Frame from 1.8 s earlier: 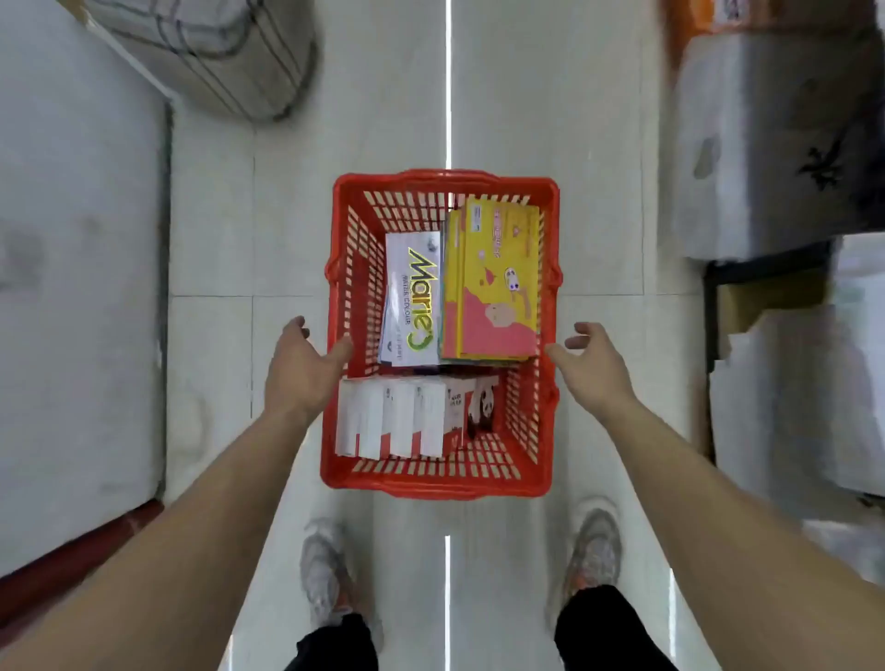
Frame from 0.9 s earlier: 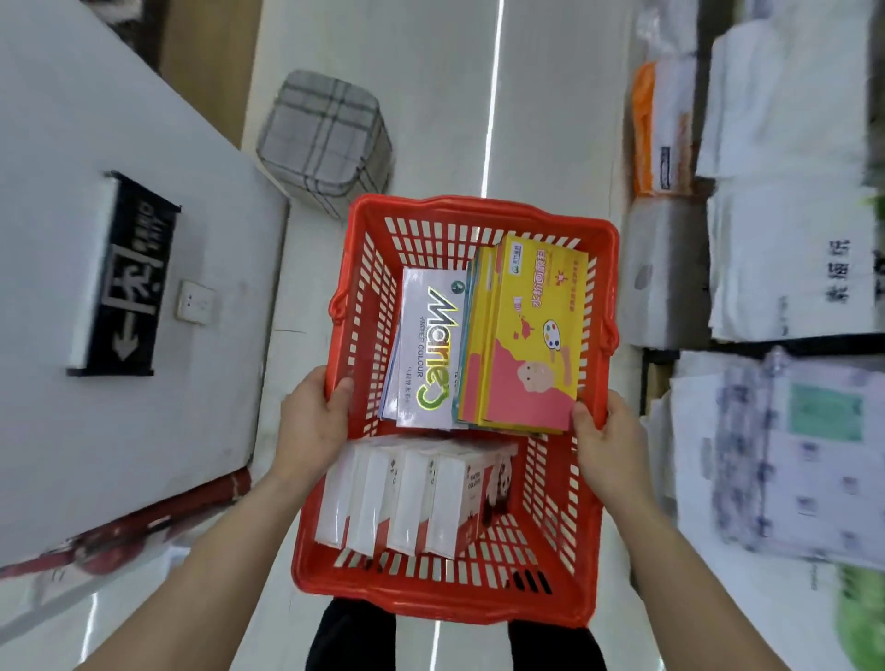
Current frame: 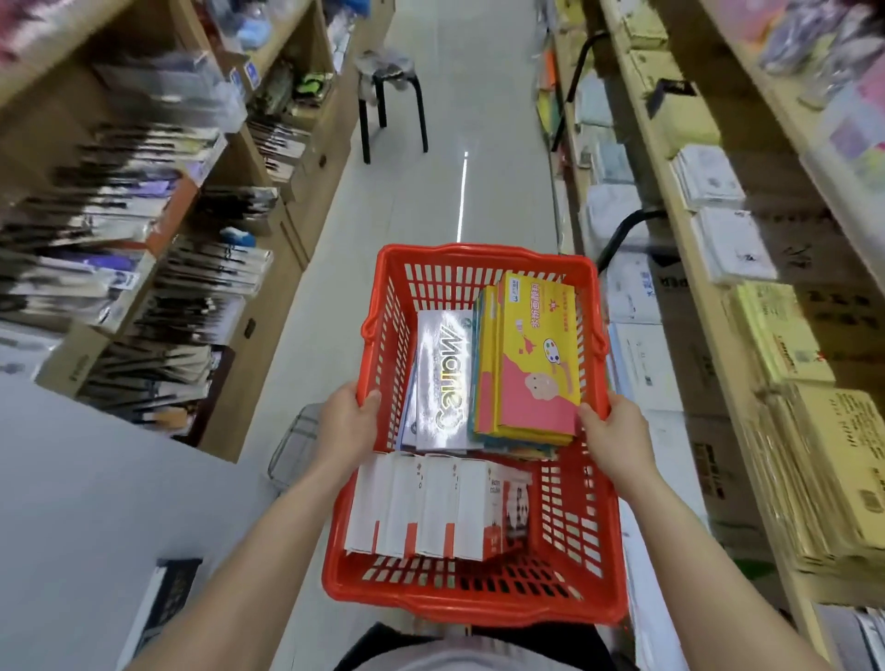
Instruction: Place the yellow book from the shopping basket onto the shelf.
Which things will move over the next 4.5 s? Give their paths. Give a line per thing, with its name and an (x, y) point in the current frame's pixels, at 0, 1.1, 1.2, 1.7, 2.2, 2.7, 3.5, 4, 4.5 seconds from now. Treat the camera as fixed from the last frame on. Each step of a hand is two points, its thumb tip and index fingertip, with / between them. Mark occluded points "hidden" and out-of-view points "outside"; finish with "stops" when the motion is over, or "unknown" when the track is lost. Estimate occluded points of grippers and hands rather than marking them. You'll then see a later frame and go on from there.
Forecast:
red shopping basket: (480, 432) (404, 43) (400, 29) outside outside outside outside outside outside
stack of yellow and pink book-like boxes: (532, 360) (532, 360) (532, 360) (532, 360) (532, 360) (532, 360) (532, 360) outside outside
left hand: (378, 383)/(373, 385) (349, 49)/(352, 61) (349, 35)/(351, 46) outside outside outside outside/(345, 0) outside/(383, 16) outside/(381, 13)
right hand: (583, 400)/(576, 398) (454, 45)/(451, 44) (449, 35)/(446, 35) outside outside outside (404, 3)/(404, 6) (403, 1)/outside (399, 6)/(403, 4)

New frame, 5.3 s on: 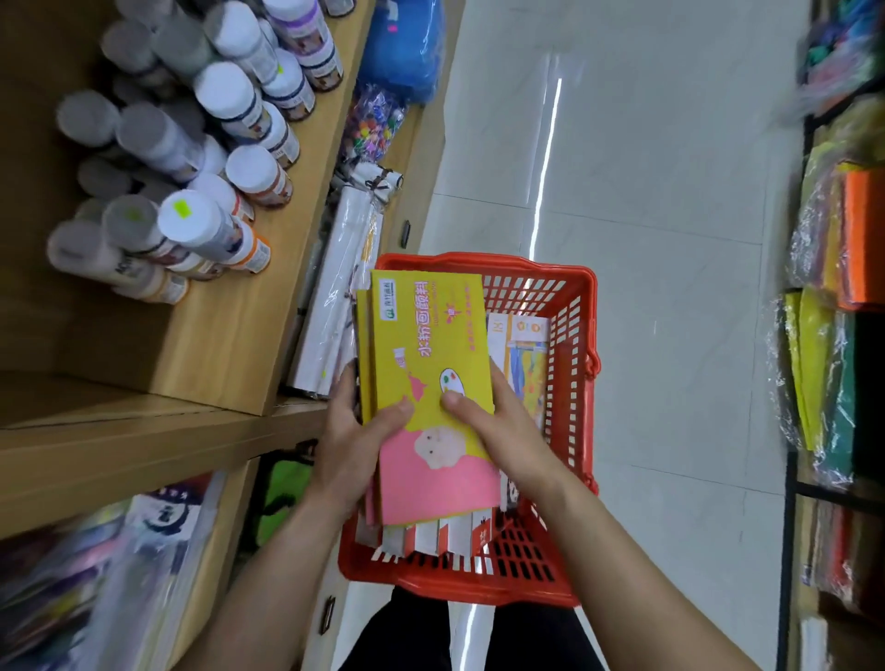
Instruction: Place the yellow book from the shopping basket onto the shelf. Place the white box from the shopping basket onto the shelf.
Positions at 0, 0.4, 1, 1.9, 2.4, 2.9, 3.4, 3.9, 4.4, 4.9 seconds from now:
stack of yellow and pink book-like boxes: (433, 398) (434, 432) outside hidden hidden hidden hidden hidden hidden hidden
white and red panda boxes: (393, 537) (393, 537) (393, 537) (393, 537) (393, 537) (393, 537) (393, 537) (393, 537) (437, 504) (443, 496)
white and red panda boxes: (454, 535) (454, 535) (454, 535) (454, 535) (454, 535) (454, 535) (454, 535) (454, 535) (491, 510) (495, 516)
left hand: (412, 406)/(391, 362) (393, 461)/(367, 386) unknown
right hand: (440, 396)/(453, 354) (441, 439)/(445, 388) unknown

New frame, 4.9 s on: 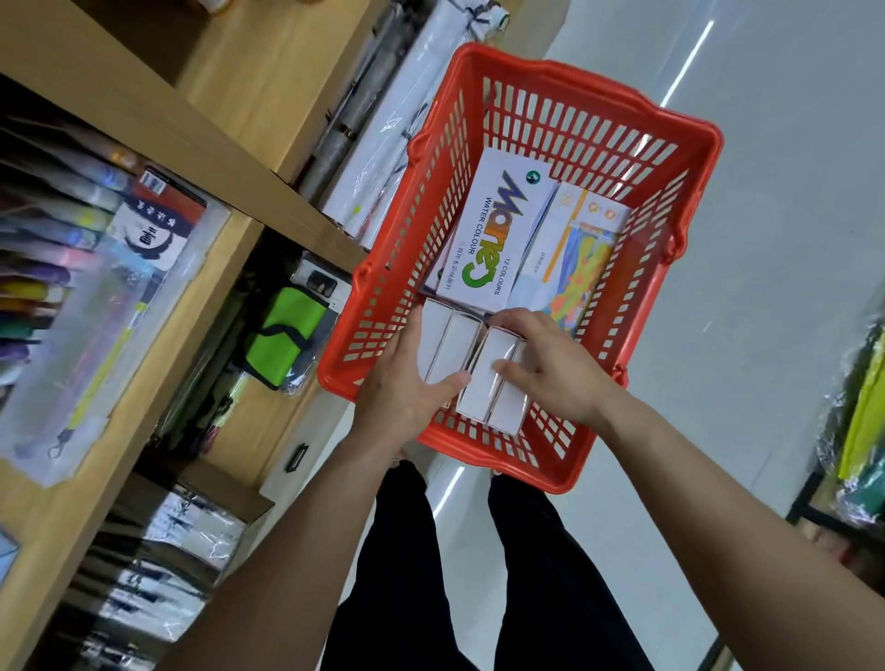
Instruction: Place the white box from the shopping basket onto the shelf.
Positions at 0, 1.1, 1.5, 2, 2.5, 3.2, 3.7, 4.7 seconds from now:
white and red panda boxes: (447, 346) (412, 337) (391, 343) (276, 325) hidden hidden hidden hidden
white and red panda boxes: (498, 380) (498, 382) (518, 325) (548, 283) hidden hidden hidden hidden
left hand: (467, 370)/(411, 298) (408, 354)/(354, 288) (380, 365)/(310, 299) (245, 373)/(31, 245) unknown
right hand: (495, 360)/(490, 318) (515, 403)/(489, 336) (525, 348)/(542, 275) (572, 287)/(633, 161) unknown

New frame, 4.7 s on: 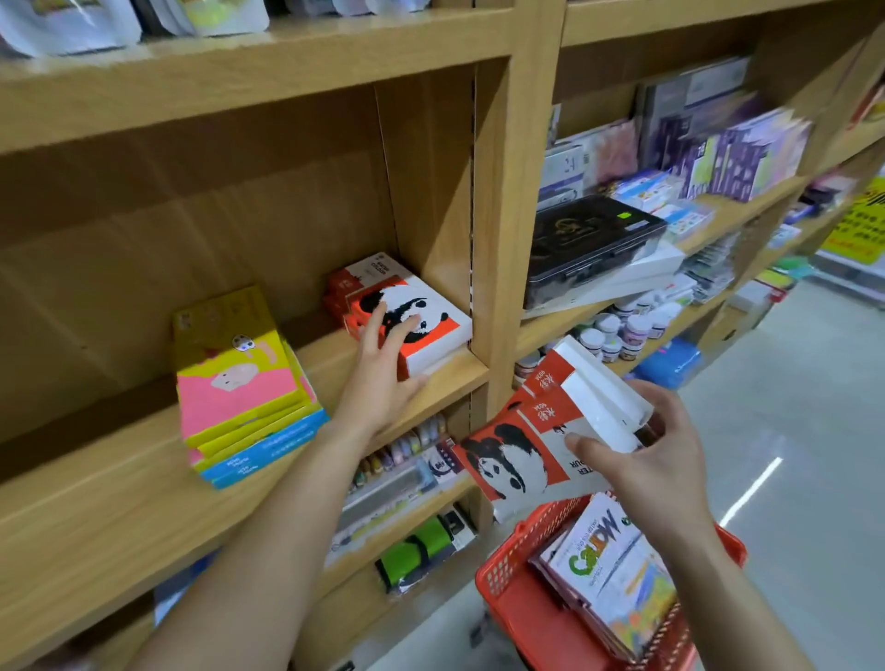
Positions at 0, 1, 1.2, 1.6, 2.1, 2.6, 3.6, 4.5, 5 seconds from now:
white and red panda boxes: (401, 313) (408, 334) stops
white and red panda boxes: (550, 433) (440, 387) (414, 349) (400, 301) (398, 272) stops
left hand: (424, 377)/(413, 319) (430, 379)/(415, 360) (401, 350)/(396, 331) (410, 336)/(367, 289) (428, 330)/(360, 277) (438, 409)/(414, 360) (582, 557)/(563, 535) (596, 560)/(565, 542) (594, 560)/(569, 544)
right hand: (568, 438)/(619, 384) (467, 438)/(473, 372) (432, 394)/(434, 342) (431, 309)/(431, 299) (440, 355)/(447, 309) (523, 453)/(526, 423) (604, 572)/(634, 574) (610, 573)/(639, 573) (611, 575)/(636, 573)

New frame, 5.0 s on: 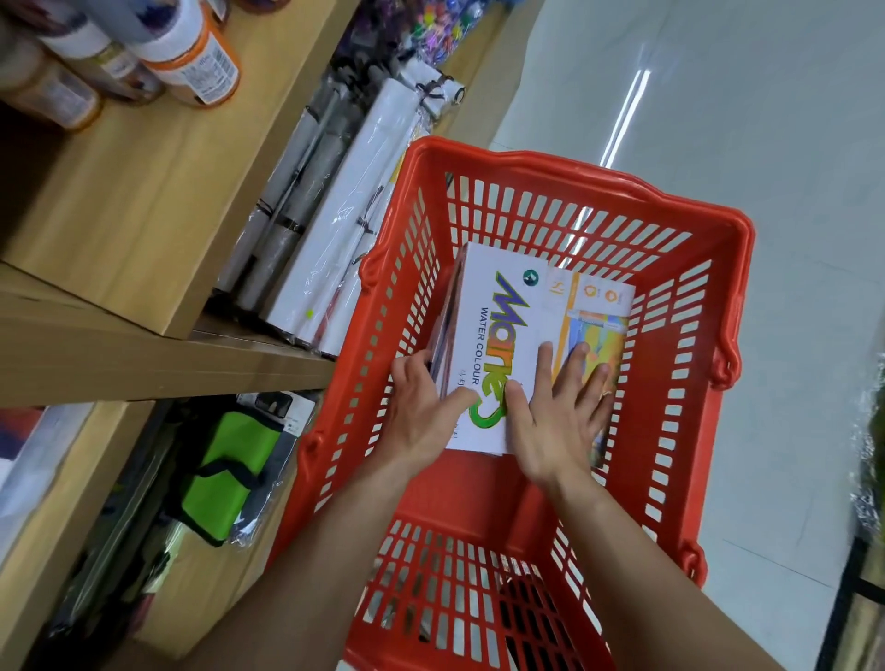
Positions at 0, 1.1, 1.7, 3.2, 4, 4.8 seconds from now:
stack of white Marie's watercolour boxes: (498, 349) (500, 416) hidden hidden hidden hidden
left hand: (475, 393)/(437, 362) (486, 508)/(444, 387) unknown
right hand: (514, 382)/(551, 344) (512, 450)/(512, 365) unknown

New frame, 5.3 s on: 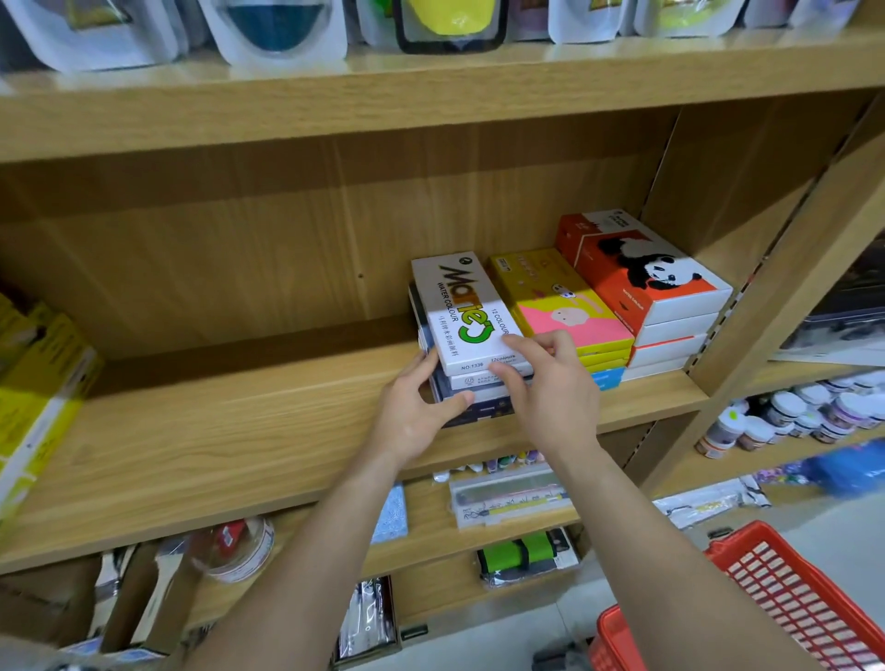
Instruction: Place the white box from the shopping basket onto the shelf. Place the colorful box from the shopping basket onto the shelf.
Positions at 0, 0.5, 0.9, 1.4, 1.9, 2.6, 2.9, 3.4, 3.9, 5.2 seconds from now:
colorful landscape-print box stack: outside outside outside outside outside outside (817, 664) (779, 577) (775, 573) (829, 575)
white box with orange and teal picture: (737, 627) (737, 627) (737, 627) (737, 627) (737, 627) (737, 627) (737, 627) (742, 668) (721, 659) (829, 591)
left hand: (470, 395)/(444, 344) (468, 371)/(446, 340) (505, 496)/(500, 468) (700, 665)/(687, 632) outside/(722, 642) outside/(757, 670) outside/(747, 625) (700, 589)/(702, 539) (698, 587)/(692, 544) (688, 579)/(676, 482)
right hand: (494, 367)/(508, 344) (505, 382)/(520, 340) (586, 483)/(603, 450) outside outside outside outside outside (717, 670)/outside (874, 651)/outside

